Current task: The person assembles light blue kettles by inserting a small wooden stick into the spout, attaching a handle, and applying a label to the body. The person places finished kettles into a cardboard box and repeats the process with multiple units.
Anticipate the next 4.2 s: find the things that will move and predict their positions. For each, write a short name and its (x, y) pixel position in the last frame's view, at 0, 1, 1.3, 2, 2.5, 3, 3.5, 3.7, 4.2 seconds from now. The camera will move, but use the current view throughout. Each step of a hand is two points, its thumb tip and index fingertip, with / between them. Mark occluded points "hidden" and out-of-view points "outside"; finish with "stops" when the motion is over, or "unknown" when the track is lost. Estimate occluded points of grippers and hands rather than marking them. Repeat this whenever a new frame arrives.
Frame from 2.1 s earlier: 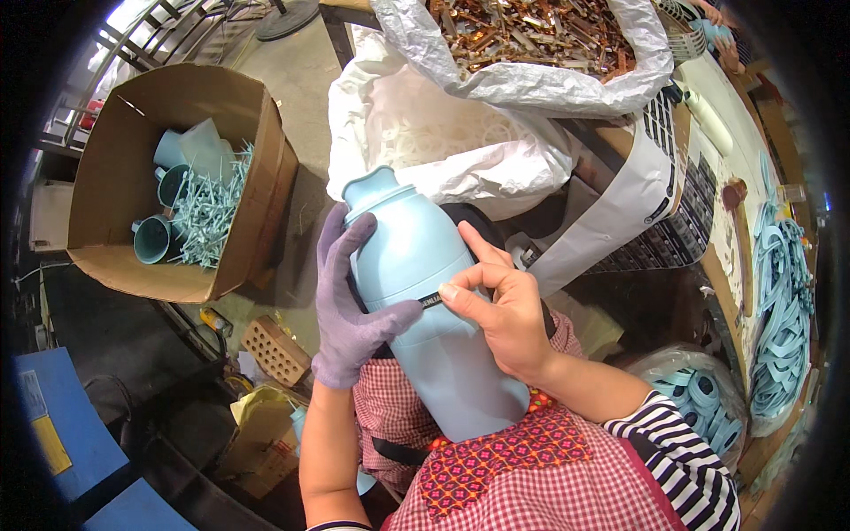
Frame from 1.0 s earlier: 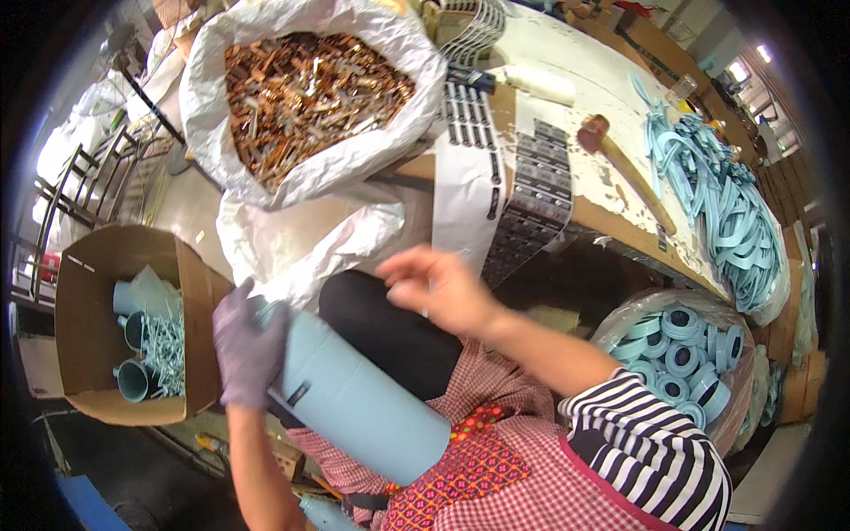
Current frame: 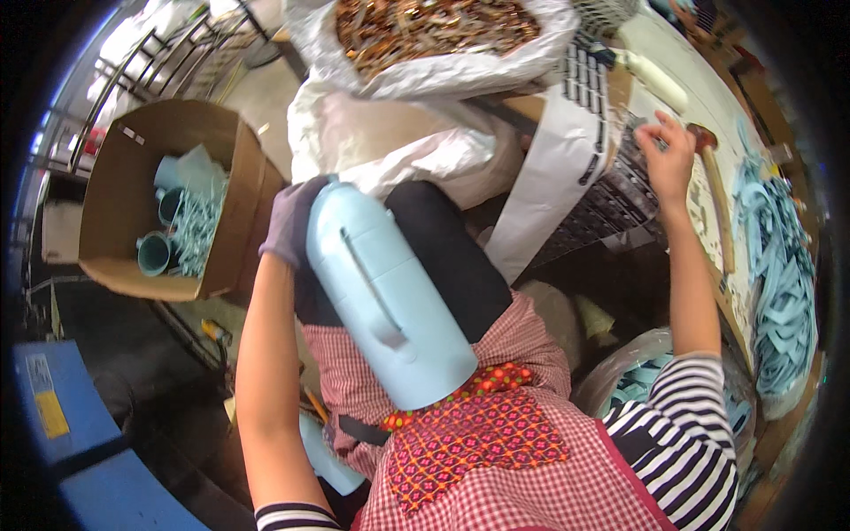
light blue kettle: (388, 295) (362, 304) (295, 282) (408, 286) (385, 290) (473, 373) (421, 323) (421, 325) (410, 338)
black and white barcode label: (640, 129) (399, 382) (314, 343) (459, 311) hidden hidden hidden hidden hidden
round light blue base cap: hidden hidden hidden (598, 287) (552, 244) hidden hidden hidden hidden
curved light blue carrying handle: hidden hidden hidden hidden hidden hidden hidden (774, 225) (384, 16)
left hand: (324, 194)/(332, 184) (297, 188)/(318, 197) (204, 220)/(215, 203) (265, 294)/(288, 268) (218, 328)/(219, 291) (274, 372)/(246, 312) (341, 417)/(300, 384) (340, 414)/(308, 392) (277, 182)/(289, 161)
right hand: (642, 132)/(645, 130) (430, 353)/(459, 280) (660, 364)/(663, 359) (565, 355)/(602, 283) (558, 245)/(534, 235) (482, 295)/(478, 310) (739, 245)/(739, 237) (775, 251)/(779, 254) (414, 211)/(419, 224)

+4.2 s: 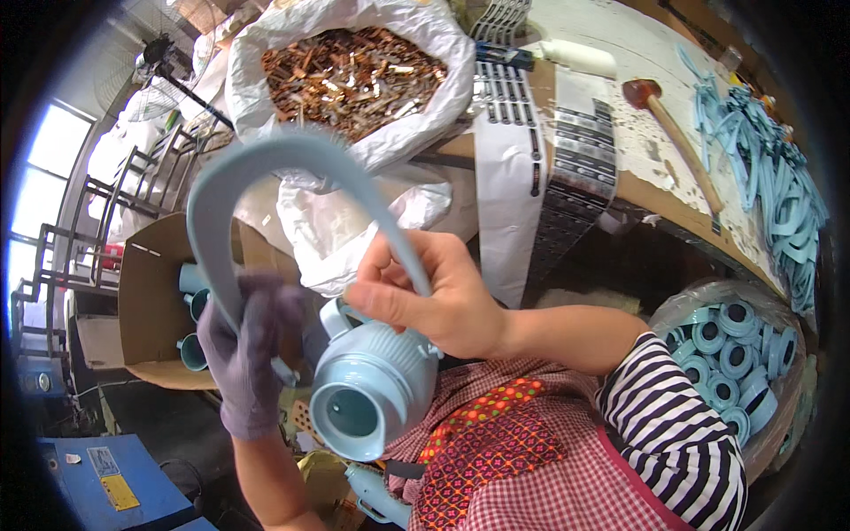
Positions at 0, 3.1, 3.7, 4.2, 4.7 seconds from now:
light blue kettle: (375, 495) (375, 495) (375, 495) (406, 525) (235, 484)
white sealing ring: hidden hidden hidden (407, 190) (376, 167)
left hand: (264, 296)/(270, 275) (356, 475)/(349, 472) (385, 495)/(373, 497) (412, 499)/(401, 502) outside

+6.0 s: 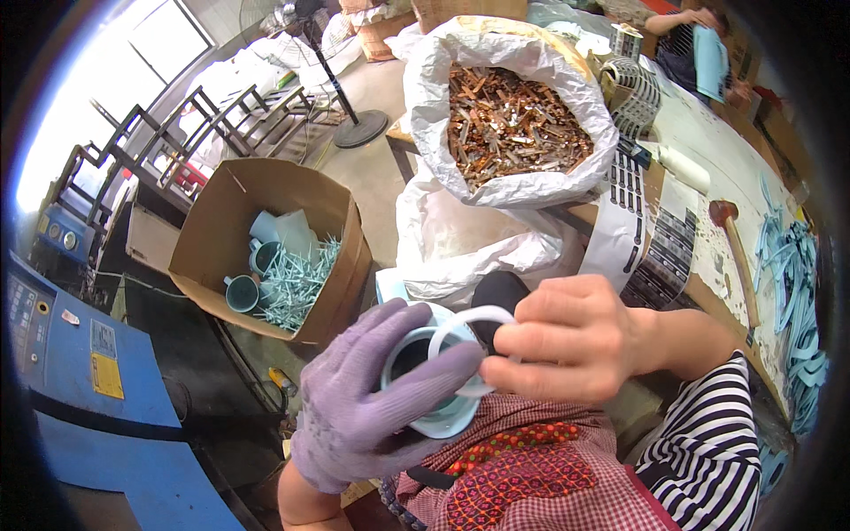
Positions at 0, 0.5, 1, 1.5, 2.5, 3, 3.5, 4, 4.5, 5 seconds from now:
light blue kettle: (425, 365) (447, 356) (451, 354) (466, 347) (466, 362) (467, 359) (497, 395) (497, 391) (489, 394) (482, 393)
copper-colored trim strip: hidden hidden hidden hidden hidden hidden hidden (531, 155) (447, 320) (457, 350)
left hand: (456, 416)/(437, 358) (503, 431)/(481, 385) (309, 403)/(324, 324) (435, 411)/(434, 370) (461, 426)/(440, 398) (462, 428)/(434, 390) (440, 378)/(438, 368) (446, 361)/(450, 347) (450, 343)/(451, 337) (439, 337)/(450, 335)
right hand: (513, 369)/(504, 356) (534, 419)/(535, 397) (558, 144)/(550, 142) (554, 162)/(555, 156) (462, 412)/(458, 402) (463, 418)/(459, 408) (549, 158)/(550, 156) (543, 165)/(547, 164) (445, 330)/(442, 314) (480, 352)/(485, 343)

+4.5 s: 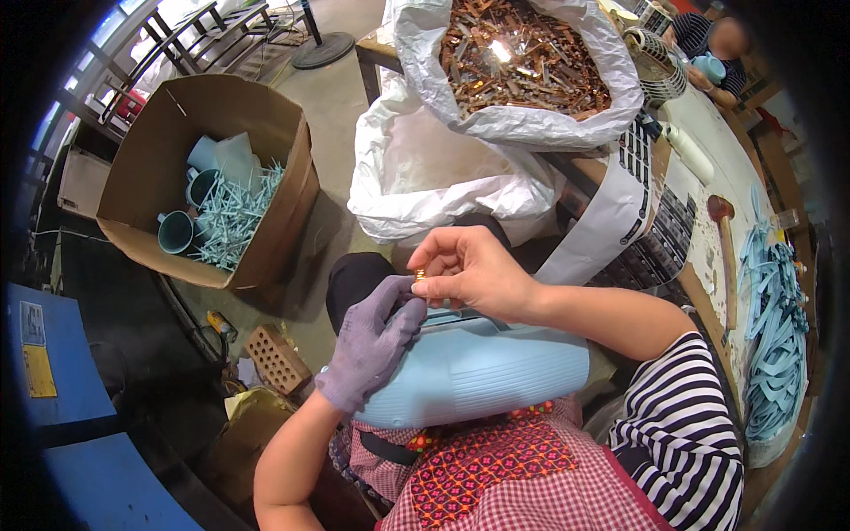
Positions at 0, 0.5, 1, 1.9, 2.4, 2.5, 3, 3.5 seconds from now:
light blue kettle: (465, 369) (456, 367) (459, 367) (631, 283) (627, 283) (628, 283) (432, 301) (432, 315)
copper-colored trim strip: (420, 276) (430, 315) (428, 315) (659, 223) (642, 213) (650, 220) (437, 242) hidden
wooden-handled mallet: hidden hidden hidden (722, 222) (681, 214) (689, 190) (733, 267) (729, 252)
narrow black label: hidden hidden hidden hidden hidden hidden (607, 230) (624, 224)
left hand: (421, 306)/(420, 296) (407, 296)/(418, 292) (412, 300)/(416, 294) (569, 187)/(567, 187) (550, 198)/(556, 190) (549, 199)/(556, 190) (326, 168)/(316, 177) (386, 199)/(371, 216)
right hand: (417, 290)/(412, 267) (457, 318)/(466, 309) (456, 316)/(465, 307) (714, 210)/(729, 200) (666, 243)/(661, 205) (661, 231)/(656, 191) (699, 220)/(699, 203) (636, 194)/(639, 187)

